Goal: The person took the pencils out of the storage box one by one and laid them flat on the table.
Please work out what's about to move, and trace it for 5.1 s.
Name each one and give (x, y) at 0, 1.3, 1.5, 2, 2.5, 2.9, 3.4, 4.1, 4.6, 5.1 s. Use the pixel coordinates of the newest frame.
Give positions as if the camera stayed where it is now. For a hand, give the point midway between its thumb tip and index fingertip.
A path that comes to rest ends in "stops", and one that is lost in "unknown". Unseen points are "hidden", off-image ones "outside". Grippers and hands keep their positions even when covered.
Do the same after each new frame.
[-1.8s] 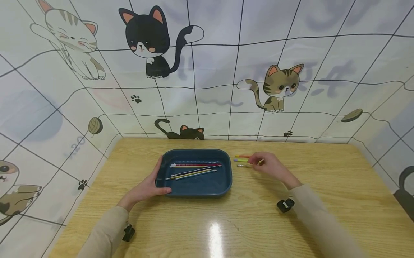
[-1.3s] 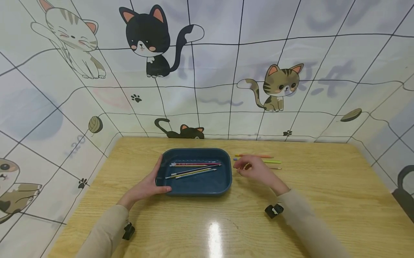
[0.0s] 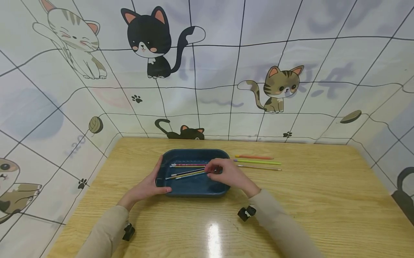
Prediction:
light blue pencil: (195, 174) (195, 174) (195, 174) (194, 176) (194, 177) (195, 179) (194, 179) (194, 178) (197, 174) (209, 169)
right hand: (209, 175) (196, 177) (195, 177) (196, 178) (196, 179) (199, 177) (197, 175) (196, 179) (200, 176) (216, 171)

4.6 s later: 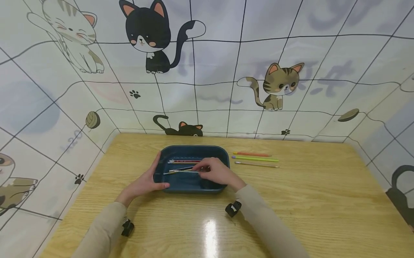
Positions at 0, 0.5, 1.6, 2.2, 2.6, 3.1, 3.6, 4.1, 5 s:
light blue pencil: (195, 171) (208, 166) (255, 168) (258, 172) stops
right hand: (199, 172) (214, 168) (260, 169) (265, 173) (264, 172) (263, 171) (263, 171) (261, 172) (263, 160)

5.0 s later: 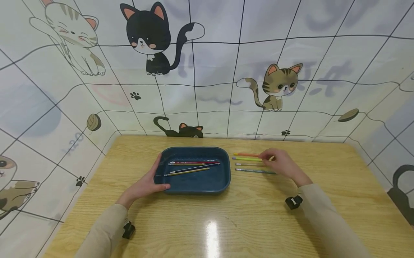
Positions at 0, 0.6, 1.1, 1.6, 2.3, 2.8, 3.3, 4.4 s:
right hand: (264, 160) (242, 158) (217, 165) (204, 168) (198, 172) stops

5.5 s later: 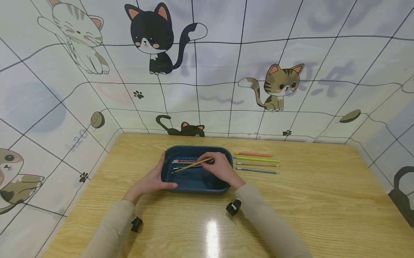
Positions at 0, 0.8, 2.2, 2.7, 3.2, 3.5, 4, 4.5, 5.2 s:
yellow pencil: (193, 165) (214, 159) (264, 164) (262, 171) (260, 173) stops
right hand: (202, 163) (226, 158) (277, 164) (274, 171) (272, 173) (272, 174) stops

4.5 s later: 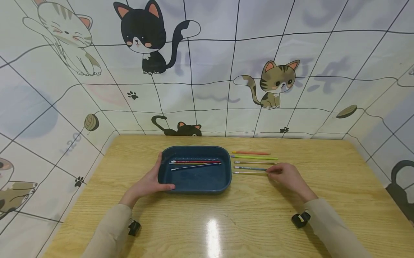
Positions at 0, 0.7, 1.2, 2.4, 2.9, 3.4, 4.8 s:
right hand: (270, 174) (270, 175) (268, 176) (271, 164) (260, 163) (243, 164) (205, 166)

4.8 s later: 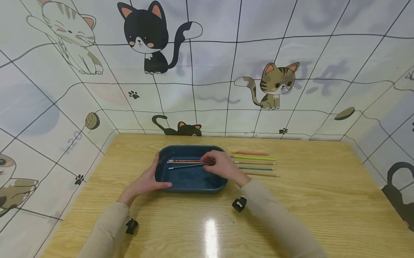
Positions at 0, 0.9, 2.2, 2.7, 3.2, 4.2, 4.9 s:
dark navy pencil: (193, 166) (193, 166) (190, 170) (190, 170) (190, 169) (195, 162) (209, 163)
right hand: (205, 165) (197, 167) (200, 171) (196, 170) (196, 171) (205, 166) (223, 167)

